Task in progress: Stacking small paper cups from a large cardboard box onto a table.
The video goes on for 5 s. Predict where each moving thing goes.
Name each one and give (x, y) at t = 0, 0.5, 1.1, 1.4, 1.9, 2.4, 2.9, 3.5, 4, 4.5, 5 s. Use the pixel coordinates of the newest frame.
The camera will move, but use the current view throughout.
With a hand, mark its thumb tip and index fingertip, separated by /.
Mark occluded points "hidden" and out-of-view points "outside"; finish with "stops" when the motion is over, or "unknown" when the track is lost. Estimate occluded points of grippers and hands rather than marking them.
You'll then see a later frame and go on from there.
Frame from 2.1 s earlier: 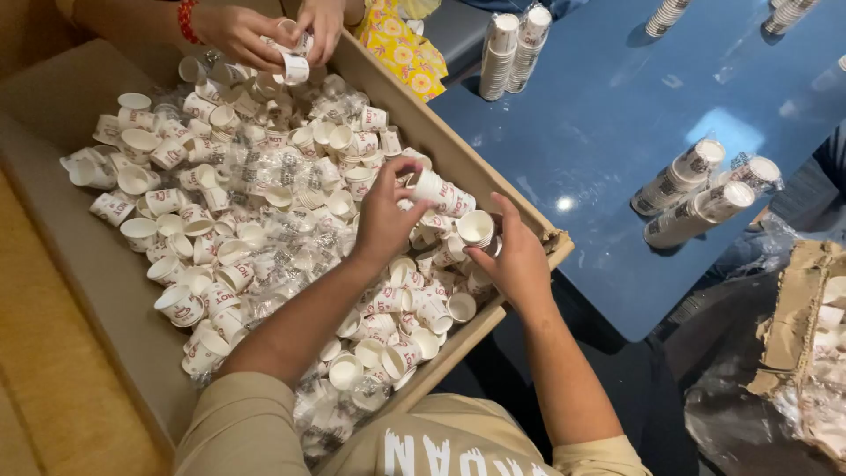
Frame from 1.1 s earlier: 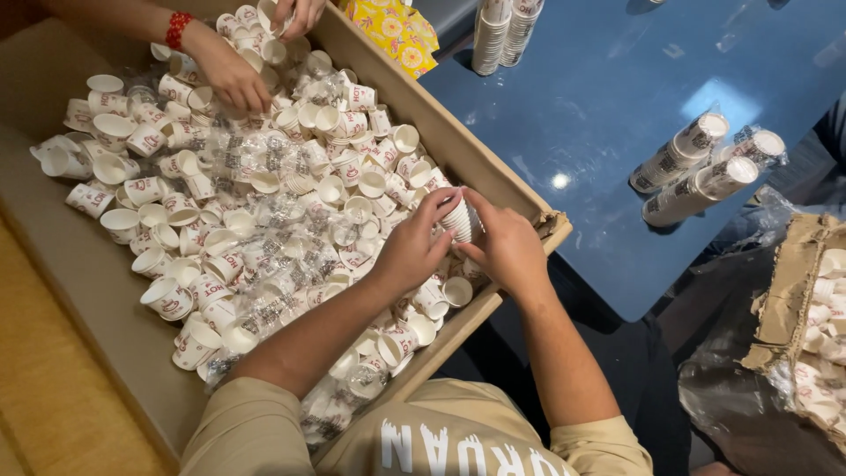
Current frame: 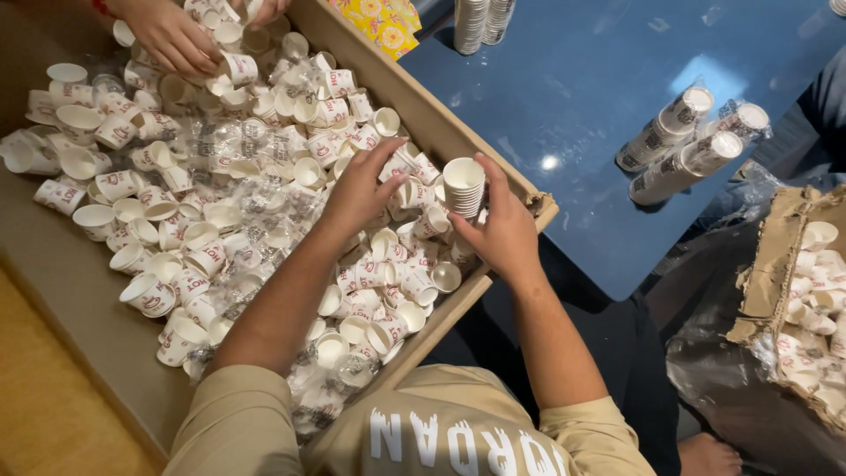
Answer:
stack of white paper cups: (464, 188) (441, 212) (447, 201) (446, 201) (439, 219) (445, 201) (424, 240) (410, 261) (414, 223) (414, 218) (408, 226)
left hand: (406, 176)/(401, 140) (440, 223)/(422, 215) (361, 134)/(330, 110) (365, 176)/(353, 164) (430, 214)/(434, 196) (380, 300)/(380, 259) (379, 243)/(389, 199) (375, 270)/(419, 217) (371, 249)/(372, 242) (378, 302)/(383, 280) (404, 222)/(397, 177)
right hand: (451, 218)/(482, 153) (444, 254)/(454, 162) (441, 234)/(452, 173) (440, 235)/(450, 171) (449, 257)/(436, 177) (443, 237)/(450, 165) (454, 265)/(423, 216) (428, 288)/(426, 247) (426, 263)/(418, 184) (423, 259)/(422, 177) (424, 271)/(418, 184)

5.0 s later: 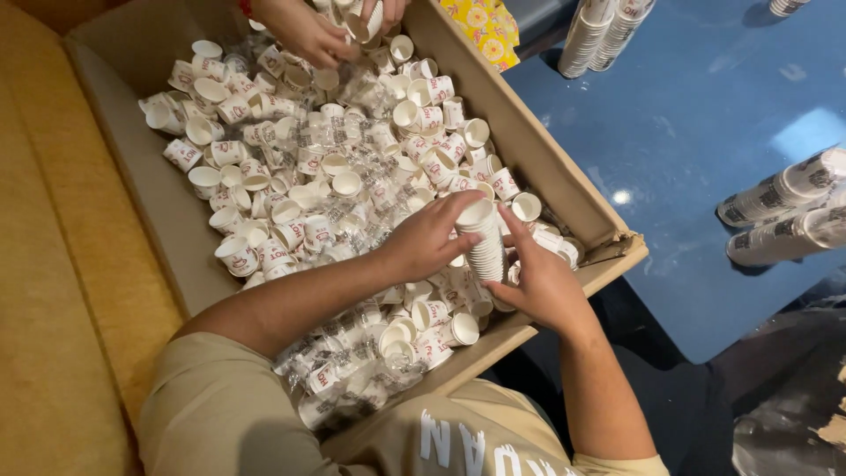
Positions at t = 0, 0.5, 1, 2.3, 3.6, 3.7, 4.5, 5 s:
stack of white paper cups: (482, 242) (498, 233) (517, 221) (537, 213) (549, 207) (546, 206) (537, 209) (512, 222)
left hand: (481, 237)/(482, 193) (468, 221)/(473, 210) (444, 261)/(456, 249) (468, 315)/(486, 292) (478, 283)/(479, 249) (479, 282)/(482, 240) (482, 297)/(485, 223) (484, 270)/(467, 191)
right hand: (488, 289)/(501, 204) (492, 279)/(534, 194) (501, 260)/(565, 183) (515, 247)/(595, 183) (529, 239)/(619, 185) (525, 238)/(615, 184) (514, 246)/(602, 183) (491, 278)/(560, 183)

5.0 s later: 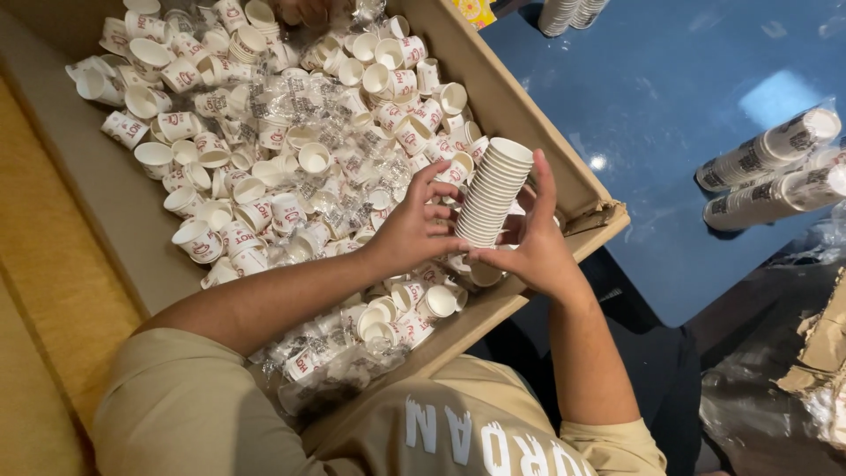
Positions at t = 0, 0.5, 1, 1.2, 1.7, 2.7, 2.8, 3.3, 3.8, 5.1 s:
stack of white paper cups: (493, 194) (526, 183) (542, 176) (558, 172) (531, 194) (477, 221) (471, 214) (459, 220) (453, 235) (486, 234)
clear printed plastic sleeve: hidden (386, 161) (438, 189) (470, 226) (462, 228) (457, 257) (460, 250) (450, 249) (449, 252) (490, 230)
left hand: (464, 246)/(445, 162) (376, 195)/(377, 185) (434, 213)/(428, 172) (456, 278)/(468, 214) (474, 247)/(468, 201) (463, 266)/(472, 204) (461, 262)/(468, 204) (460, 254)/(464, 209) (443, 205)/(452, 220) (478, 285)/(486, 219)
right hand: (473, 254)/(542, 151) (497, 227)/(590, 152) (514, 214)/(616, 155) (526, 207)/(631, 163) (495, 240)/(610, 182) (455, 289)/(510, 223) (461, 264)/(506, 210) (482, 238)/(483, 209) (483, 239)/(480, 211) (545, 205)/(569, 195)

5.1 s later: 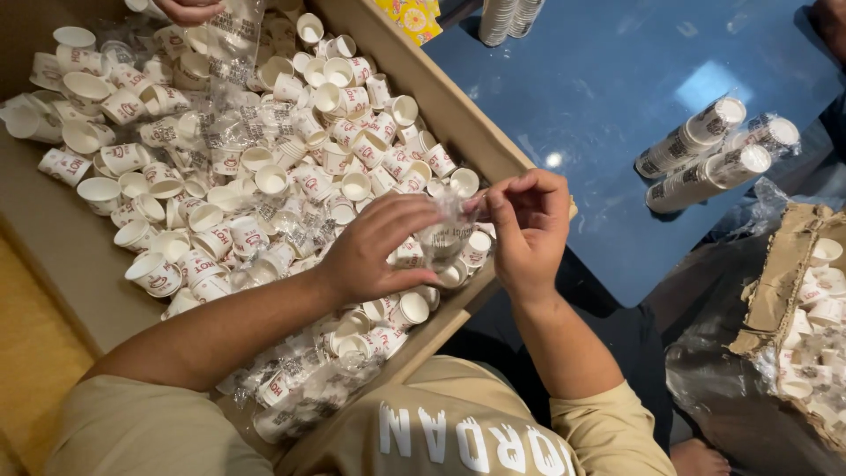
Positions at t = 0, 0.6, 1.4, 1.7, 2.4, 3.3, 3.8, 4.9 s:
stack of white paper cups: (443, 231) (394, 291) (399, 239) (396, 267) (513, 283) (729, 193) stops
clear printed plastic sleeve: (446, 227) (394, 285) (399, 239) (396, 267) (513, 283) (729, 193) stops
left hand: (439, 281)/(440, 217) (392, 219)/(389, 206) (372, 184)/(385, 174) (373, 190)/(396, 202) (406, 231)/(410, 224) (393, 295)/(408, 244) (412, 256)/(412, 227) (412, 220)/(412, 219)
right hand: (495, 198)/(516, 186) (413, 234)/(427, 215) (403, 247)/(408, 199) (403, 261)/(400, 213) (483, 251)/(521, 224) (681, 225)/(733, 221) (492, 229)/(502, 194) (426, 239)/(428, 201)

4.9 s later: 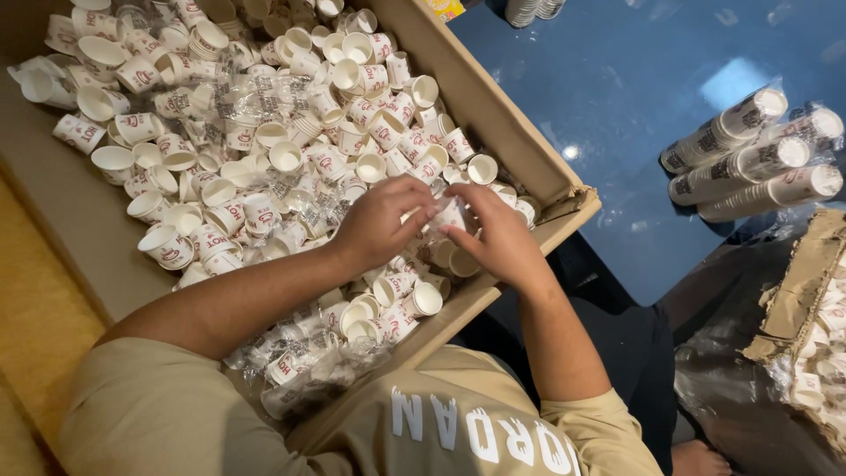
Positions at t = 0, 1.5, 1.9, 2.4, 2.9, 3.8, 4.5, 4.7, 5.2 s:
stack of white paper cups: (448, 216) (445, 216) (447, 208) (466, 192) (429, 214) (439, 214) (439, 204) (443, 206) (444, 209)
left hand: (432, 211)/(431, 210) (338, 174)/(318, 193) (344, 270)/(359, 264) (401, 204)/(398, 173) (412, 226)/(420, 184) (403, 194)/(391, 180) (329, 231)/(346, 205) (337, 223)/(349, 211) (339, 245)/(360, 215)
right hand: (444, 231)/(449, 192) (440, 241)/(443, 199) (440, 235)/(445, 190) (454, 213)/(473, 171) (445, 237)/(447, 188) (441, 243)/(449, 181) (436, 237)/(449, 177) (443, 238)/(456, 179) (441, 244)/(451, 181)

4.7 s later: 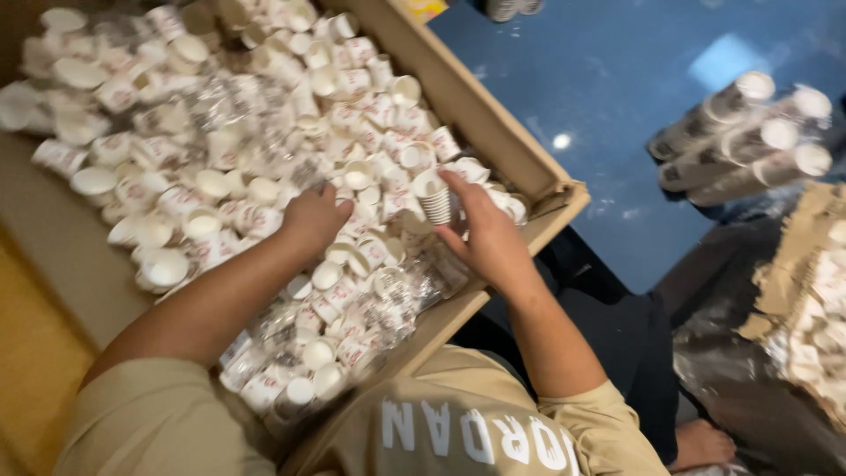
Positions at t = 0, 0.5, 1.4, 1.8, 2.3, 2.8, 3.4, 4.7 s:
stack of white paper cups: (434, 198) (436, 202) (408, 237) (424, 204) (439, 197) (437, 197) (450, 189) (424, 210)
left hand: (328, 222)/(340, 209) (332, 245)/(351, 212) (387, 236)/(415, 194) (370, 183)/(396, 208) (388, 278)/(387, 261) (370, 285)/(391, 264) (382, 175)/(386, 149) (254, 185)/(255, 184)
right hand: (436, 231)/(446, 170) (435, 238)/(441, 173) (432, 259)/(403, 211) (438, 245)/(433, 180) (441, 238)/(466, 164) (440, 241)/(462, 167) (464, 228)/(463, 170) (438, 250)/(431, 176)

